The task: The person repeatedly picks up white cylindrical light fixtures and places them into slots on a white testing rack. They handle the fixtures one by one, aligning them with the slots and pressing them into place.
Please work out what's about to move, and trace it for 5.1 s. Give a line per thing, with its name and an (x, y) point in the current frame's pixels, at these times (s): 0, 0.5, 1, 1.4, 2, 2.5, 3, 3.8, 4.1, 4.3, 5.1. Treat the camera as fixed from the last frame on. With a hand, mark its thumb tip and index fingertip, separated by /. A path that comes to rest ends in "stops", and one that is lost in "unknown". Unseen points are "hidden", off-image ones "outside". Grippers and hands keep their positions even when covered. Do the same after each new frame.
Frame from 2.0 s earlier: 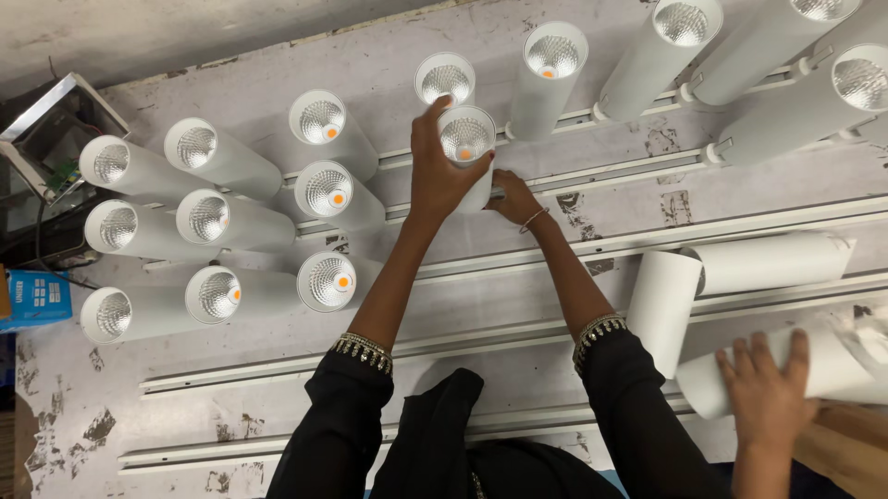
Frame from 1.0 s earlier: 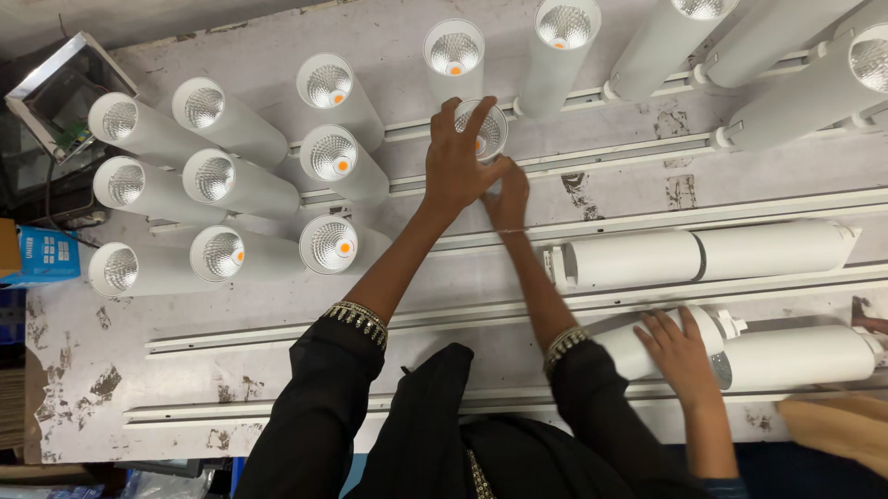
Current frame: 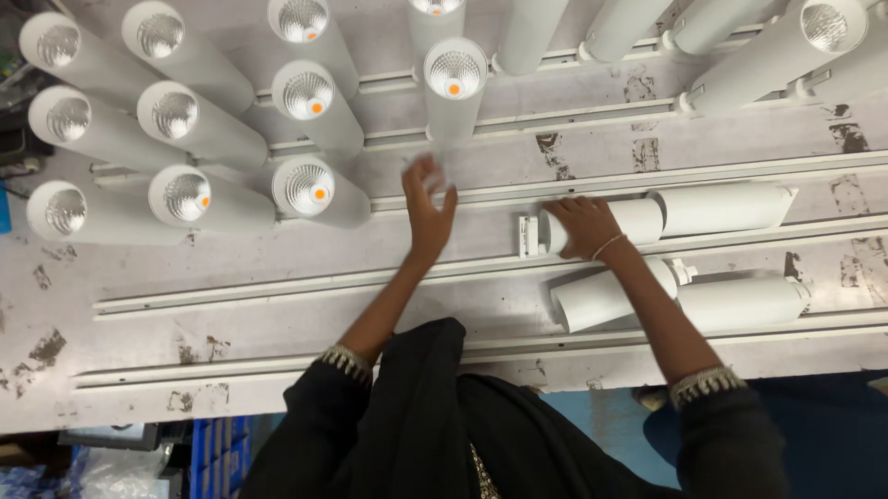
white cylindrical light fixture: (599, 226) (482, 250) (417, 206) (425, 175) (449, 158) (453, 187) (459, 193) (461, 187) stops
white cylindrical light fixture: hidden hidden hidden hidden hidden hidden hidden (585, 247) (585, 247) (585, 247) (526, 277)
left hand: (454, 184)/(429, 153) (475, 279)/(457, 213) (456, 200)/(409, 178) (449, 158)/(391, 122) (492, 145)/(456, 91) (494, 199)/(471, 157) (492, 197)/(470, 167) (490, 193)/(466, 170) (489, 194)/(466, 171) (489, 190)/(464, 162) (495, 288)/(481, 260)
right hand: (561, 256)/(542, 204) (522, 175)/(517, 168) (473, 240)/(477, 190) (451, 227)/(456, 156) (449, 218)/(453, 151) (458, 210)/(455, 188) (459, 192)/(459, 180) (445, 188)/(471, 172) (459, 183)/(486, 171) (459, 192)/(482, 170) (547, 292)/(538, 217)

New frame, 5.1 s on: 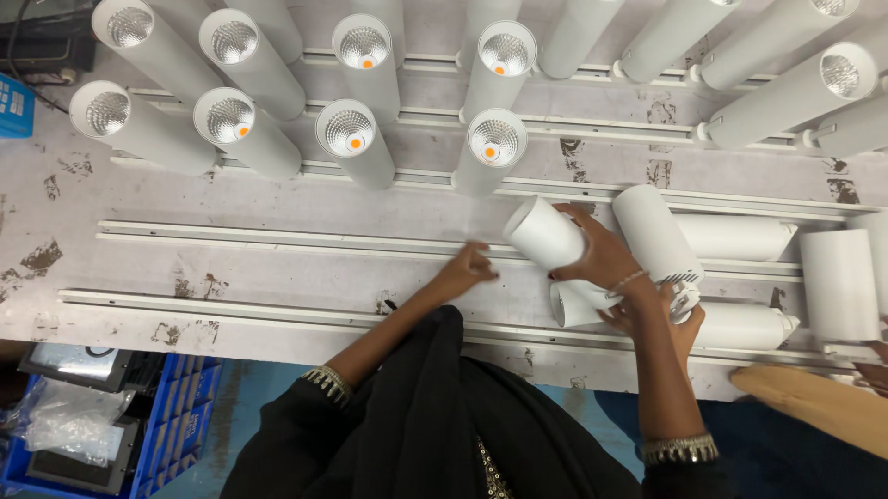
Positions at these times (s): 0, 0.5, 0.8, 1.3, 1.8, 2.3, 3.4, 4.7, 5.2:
white cylindrical light fixture: (551, 238) (631, 182) (651, 92) (665, 56) (618, 76) (608, 80) (605, 90) (609, 87) (616, 72)
white cylindrical light fixture: (655, 240) (655, 240) (655, 240) (655, 240) (655, 240) (655, 240) (655, 240) (583, 212) (673, 203)
left hand: (500, 276)/(489, 249) (620, 231)/(611, 175) (642, 151)/(623, 100) (675, 81)/outside (610, 112)/(649, 24) (610, 111)/(641, 25) (610, 125)/(642, 32) (634, 102)/(659, 1) (542, 255)/(562, 271)
right hand: (553, 281)/(555, 210) (614, 198)/(653, 132) (618, 208)/(640, 160) (589, 146)/(599, 119) (560, 133)/(577, 92) (561, 139)/(578, 112) (556, 142)/(584, 101) (533, 254)/(537, 202) (595, 244)/(600, 211)

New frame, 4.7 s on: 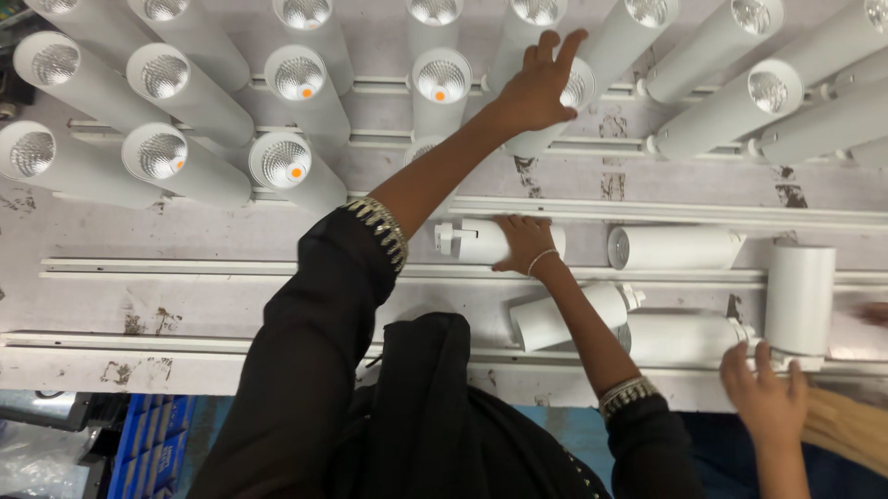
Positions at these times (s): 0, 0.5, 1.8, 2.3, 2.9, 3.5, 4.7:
white cylindrical light fixture: (502, 243) (561, 226) (550, 169) (551, 156) (559, 188) (563, 192) (550, 159)
left hand: (580, 118)/(593, 21) (496, 275)/(519, 289) (567, 198)/(541, 112) (567, 173)/(547, 84) (528, 182)/(565, 84) (550, 192)/(568, 87) (549, 161)/(527, 53)
right hand: (496, 270)/(498, 218) (551, 260)/(556, 226) (503, 223)/(533, 182) (555, 226)/(546, 207) (545, 265)/(525, 219) (551, 249)/(519, 233) (560, 247)/(559, 264)

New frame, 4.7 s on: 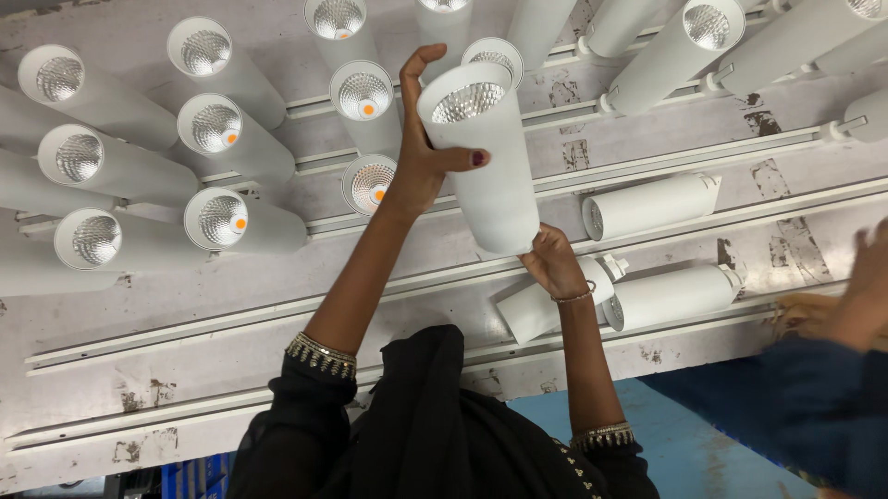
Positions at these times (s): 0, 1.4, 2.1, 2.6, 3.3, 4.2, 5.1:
white cylindrical light fixture: (484, 157) (494, 161) (501, 158) (495, 147) (503, 162) (496, 159) (489, 180)
left hand: (483, 160)/(435, 49) (499, 198)/(506, 113) (505, 193)/(510, 111) (531, 156)/(505, 100) (532, 165)/(509, 111) (532, 157)/(508, 105) (548, 296)/(528, 253)
right hand: (532, 230)/(535, 248) (498, 195)/(496, 178) (485, 207)/(516, 149) (470, 195)/(500, 156) (471, 199)/(487, 155) (467, 203)/(504, 169) (509, 215)/(514, 192)

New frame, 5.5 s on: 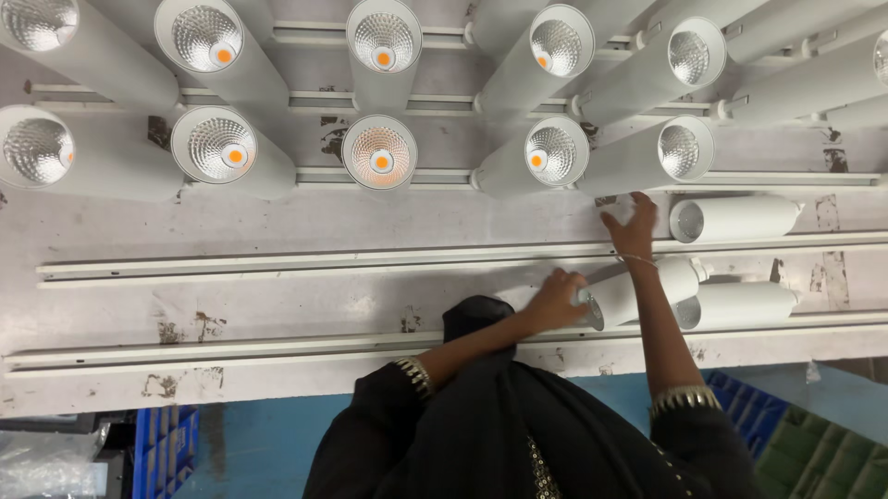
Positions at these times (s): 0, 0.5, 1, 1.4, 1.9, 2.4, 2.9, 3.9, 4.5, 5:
white cylindrical light fixture: (635, 292) (651, 276) (640, 303) (645, 365) (705, 336) (796, 282) (770, 91) (723, 56) (721, 69) (724, 68)
left hand: (588, 307)/(586, 284) (638, 442)/(663, 381) outside outside outside (723, 326)/(777, 284) (797, 121)/(765, 42) (767, 60)/outside (758, 83)/outside (764, 80)/outside
right hand: (599, 212)/(632, 182) (614, 267)/(686, 280) (663, 297)/(654, 284) (672, 358)/(651, 342) (705, 328)/(677, 311) (774, 265)/(742, 251) (690, 153)/(708, 89) (642, 109)/(661, 57) (635, 114)/(668, 57) (632, 118)/(678, 53)

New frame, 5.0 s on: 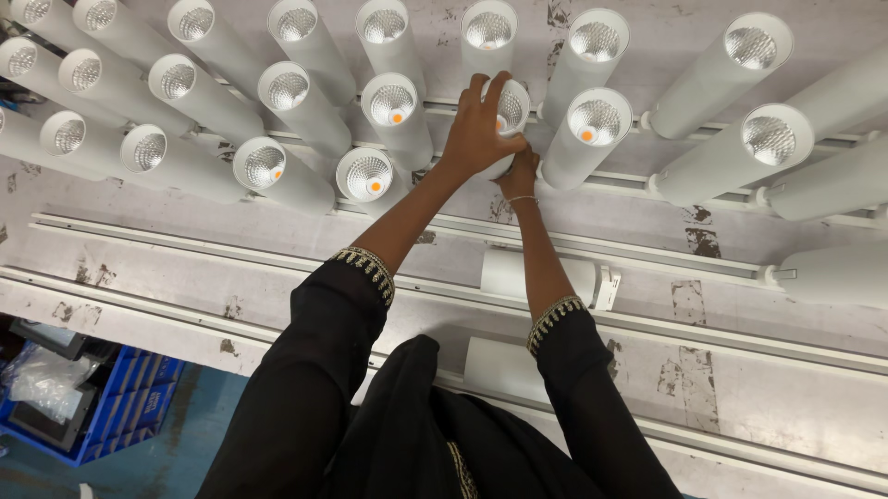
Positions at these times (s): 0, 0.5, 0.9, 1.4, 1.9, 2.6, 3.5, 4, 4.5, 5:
white cylindrical light fixture: (541, 279) (541, 279) (541, 279) (541, 279) (541, 278) (472, 195) (483, 208) (483, 203) (484, 207) (479, 199)
left hand: (529, 138)/(517, 57) (527, 138)/(515, 54) (529, 135)/(518, 54) (534, 133)/(522, 46) (523, 251)/(478, 238) (493, 206)/(445, 134) (491, 236)/(482, 170) (494, 230)/(483, 162) (503, 226)/(486, 164) unknown
right hand: (477, 174)/(507, 118) (478, 173)/(504, 130) (477, 166)/(513, 132) (482, 191)/(504, 166) (599, 253)/(600, 257) (483, 245)/(485, 207) (477, 240)/(481, 198) (477, 242)/(496, 204) (488, 230)/(498, 204) (526, 269)/(548, 249)

